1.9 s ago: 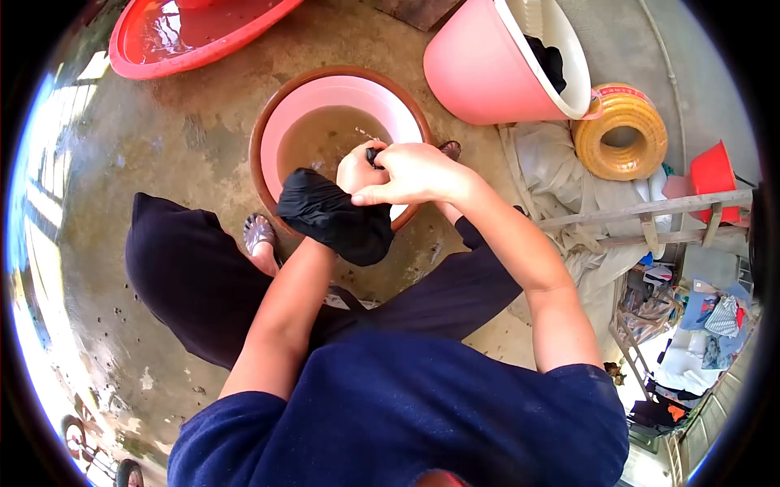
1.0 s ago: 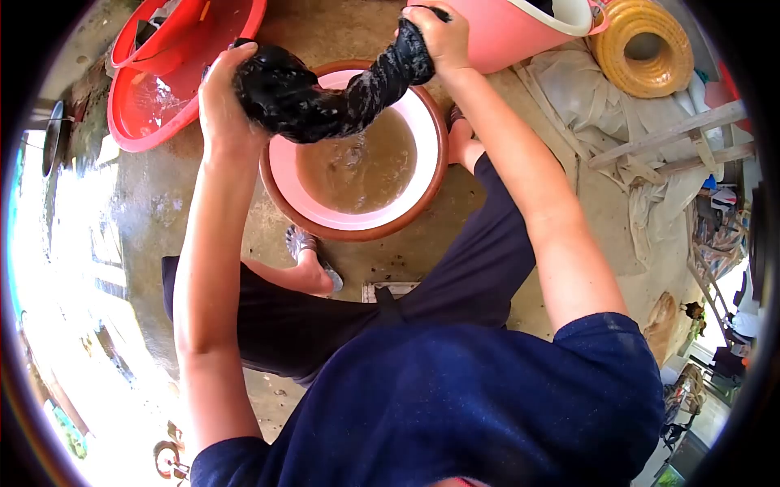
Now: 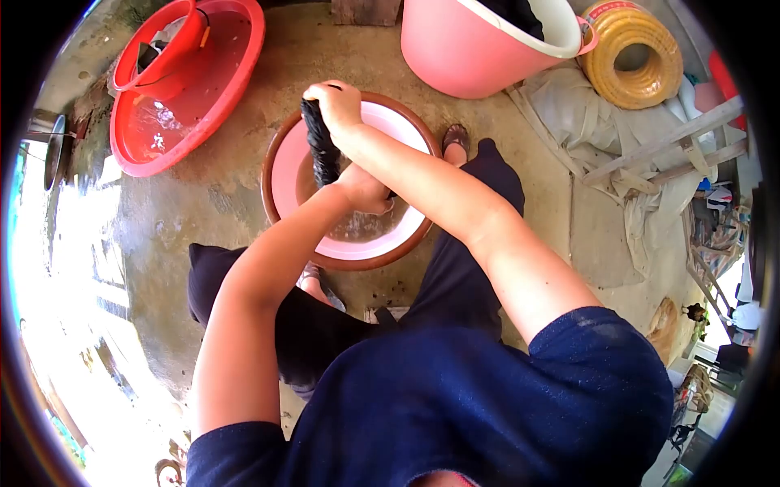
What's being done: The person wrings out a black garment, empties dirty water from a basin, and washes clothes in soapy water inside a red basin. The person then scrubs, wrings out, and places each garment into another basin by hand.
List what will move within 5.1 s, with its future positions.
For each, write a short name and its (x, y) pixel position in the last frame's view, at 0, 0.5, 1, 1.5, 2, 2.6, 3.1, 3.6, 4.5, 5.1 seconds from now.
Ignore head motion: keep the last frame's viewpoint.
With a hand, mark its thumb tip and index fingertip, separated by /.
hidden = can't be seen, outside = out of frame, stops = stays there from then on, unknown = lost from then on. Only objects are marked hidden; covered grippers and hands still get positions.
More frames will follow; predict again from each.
black garment: (323, 152) (322, 229) (306, 108) (347, 117) (327, 168) (324, 142) (146, 161) (120, 201) (133, 210) (175, 169)
pink basin with brown rim: (351, 180) (351, 180) (351, 180) (351, 180) (351, 180) (351, 180) (352, 179) (275, 187) (214, 211) (239, 203)
left hand: (383, 198)/(393, 182) (278, 127)/(341, 106) (184, 85)/(205, 73) (460, 184)/(470, 155) (417, 226)/(428, 210) (395, 183)/(403, 170) (60, 153)/(58, 156) unknown
right hand: (311, 91)/(311, 93) (385, 119)/(329, 87) (441, 39)/(445, 26) (353, 71)/(358, 72) (319, 100)/(324, 97) (320, 88)/(326, 90) (430, 176)/(440, 172) (294, 135)/(300, 136) (130, 249)/(133, 235) (144, 206)/(150, 201)

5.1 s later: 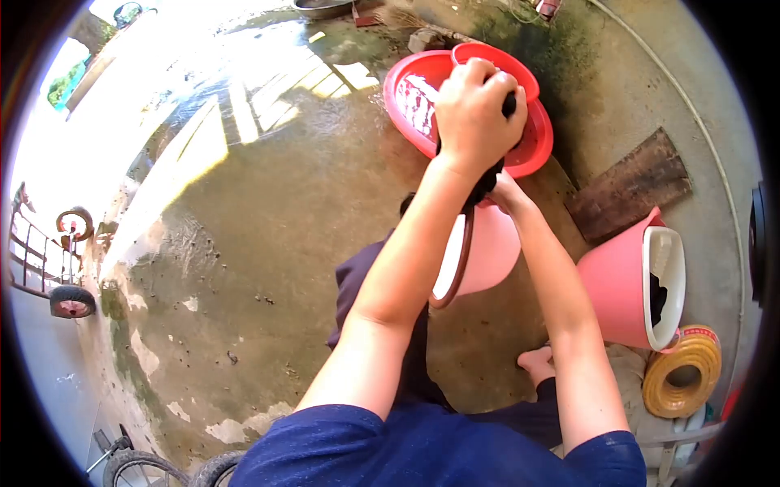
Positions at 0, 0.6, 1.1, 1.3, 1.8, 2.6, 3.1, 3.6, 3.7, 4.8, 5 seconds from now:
black garment: (484, 183) (512, 240) (535, 262) (532, 254) (502, 292) (502, 292) (502, 292) hidden hidden hidden hidden
pink basin with brown rim: (475, 246) (521, 262) (522, 283) stops
black garment with pale markings: (657, 298) (657, 298) (657, 298) (657, 298) (653, 291) (693, 288) (634, 270) (514, 274) stops
left hand: (518, 91)/(512, 89) (591, 187)/(589, 181) (628, 234)/(623, 235) (600, 203)/(592, 199) (570, 269)/(569, 250) (568, 288)/(569, 273) (583, 236)/(577, 216) (559, 242)/(555, 230) (553, 244)/(550, 234) (556, 148)/(544, 153) (505, 89)/(498, 93)
right hand: (471, 175)/(467, 175) (565, 298)/(559, 296) (553, 303)/(564, 277) (572, 296)/(579, 281) (659, 294)/(669, 297) (717, 289)/(727, 285) (681, 258)/(689, 243) (512, 291)/(510, 282) (503, 296)/(501, 292) (573, 154)/(569, 156) (536, 103)/(535, 105)

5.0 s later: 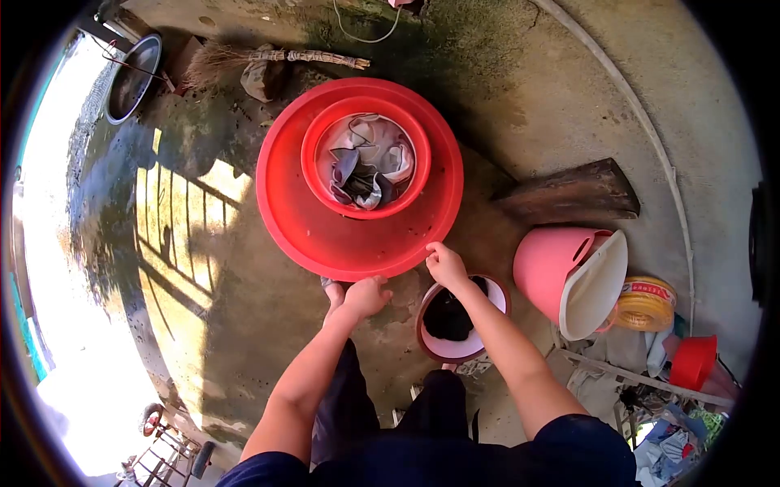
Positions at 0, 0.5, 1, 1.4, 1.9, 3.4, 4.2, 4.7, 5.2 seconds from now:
blue-grey garment with white trim: (358, 179) (366, 175) (360, 193) (366, 177) (365, 167) (348, 139) (367, 181) (351, 147) (376, 156)
left hand: (390, 295)/(384, 282) (356, 181)/(363, 141) (363, 164)/(368, 152) (353, 156)/(355, 146) (334, 149)/(344, 126) (348, 136)/(346, 123) (351, 174)/(354, 178) (358, 141)/(369, 140) (349, 159)/(342, 135)
right hand: (428, 259)/(428, 249) (373, 196)/(384, 159) (381, 172)/(389, 166) (395, 167)/(400, 161) (383, 147)/(385, 133) (352, 162)/(364, 121) (376, 188)/(379, 183) (324, 145)/(329, 139) (405, 162)/(411, 149)

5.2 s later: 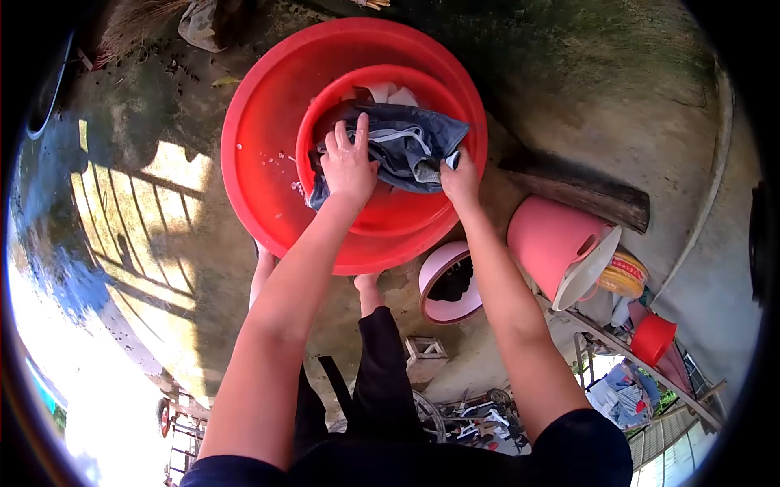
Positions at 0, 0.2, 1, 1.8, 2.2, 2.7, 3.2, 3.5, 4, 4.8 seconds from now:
blue-grey garment with white trim: (400, 146) (376, 152) (417, 217) (474, 282) (483, 268) (607, 412) (603, 478) (607, 424) hidden (649, 434)
left hand: (369, 161)/(357, 124) (355, 159)/(361, 120) (362, 157)/(379, 176) (446, 295)/(483, 293) (499, 378)/(493, 277) outside/(635, 451) unknown
right hand: (440, 160)/(449, 142) (389, 187)/(397, 152) (440, 281)/(457, 250) (548, 224)/(529, 206) (504, 206)/(519, 183) unknown

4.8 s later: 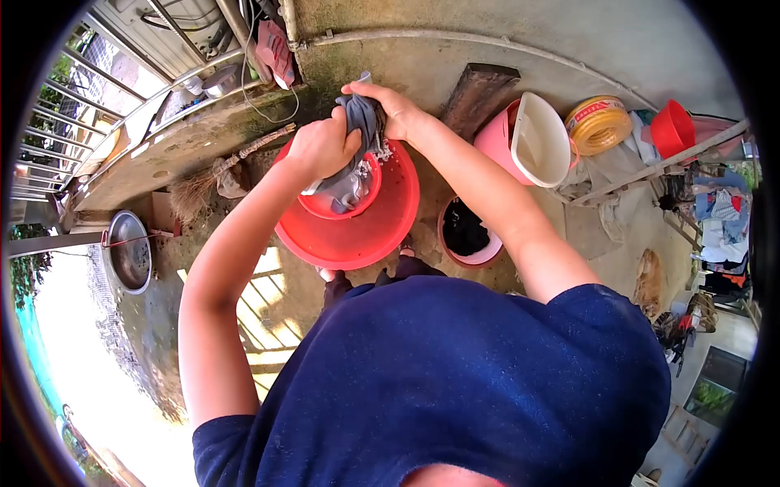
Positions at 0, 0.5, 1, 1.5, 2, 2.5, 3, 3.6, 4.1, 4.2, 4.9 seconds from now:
blue-grey garment with white trim: (357, 134) (312, 124) (293, 118) (338, 83) (311, 81) (317, 130) (453, 202) (464, 213) stops
left hand: (355, 134)/(339, 121) (268, 91)/(271, 90) (266, 116)/(290, 104) (339, 70)/(334, 59) (384, 143)/(406, 123) (377, 161)/(382, 151) (372, 157)/(363, 151) (367, 240)/(361, 239) (337, 216)/(334, 210) (345, 206)/(345, 197) (319, 172)/(334, 175)
right hand: (355, 85)/(347, 94) (329, 104)/(327, 89) (300, 130)/(292, 106) (371, 39)/(363, 47) (289, 69)/(296, 77) (295, 124)/(302, 124) (480, 166)/(481, 168) (409, 219)/(412, 213) (355, 177)/(353, 166) (358, 176)/(355, 164) (319, 182)/(323, 176)

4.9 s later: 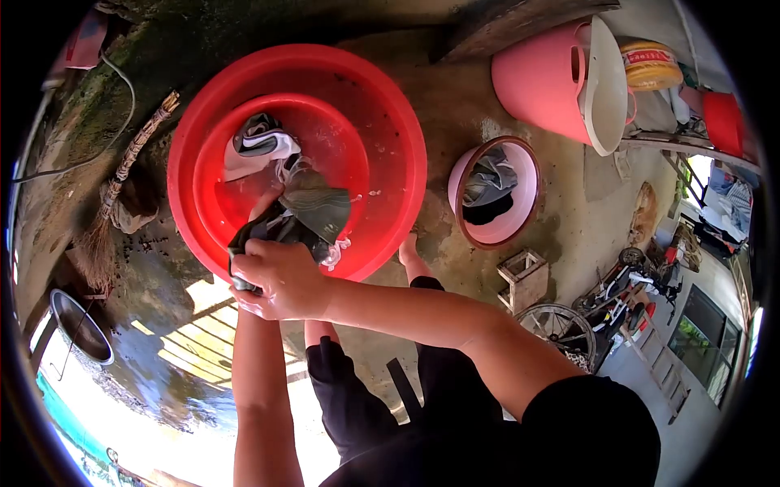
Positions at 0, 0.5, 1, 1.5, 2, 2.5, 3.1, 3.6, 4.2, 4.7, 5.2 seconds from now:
dark grey and green garment: (299, 219) (286, 181) (268, 199) (269, 233) (287, 186) (266, 214) (273, 185) (289, 181) (172, 358) (290, 168) (303, 180)
left hand: (239, 199)/(271, 187) (283, 205)/(257, 192) (256, 183)/(263, 180) (252, 211)/(258, 199) (274, 192)/(242, 177) (257, 188)/(251, 156) (260, 223)/(243, 192) (266, 187)/(264, 179) (192, 367)/(173, 364) (277, 200)/(265, 195) (278, 191)/(277, 178)
right hand: (243, 283)/(246, 268) (315, 180)/(308, 158) (275, 213)/(275, 203) (248, 209)/(254, 195) (307, 191)/(292, 179) (295, 208)/(250, 202) (302, 184)/(285, 171) (307, 174)/(304, 167) (342, 316)/(309, 325) (309, 176)/(301, 158) (311, 170)/(309, 158)

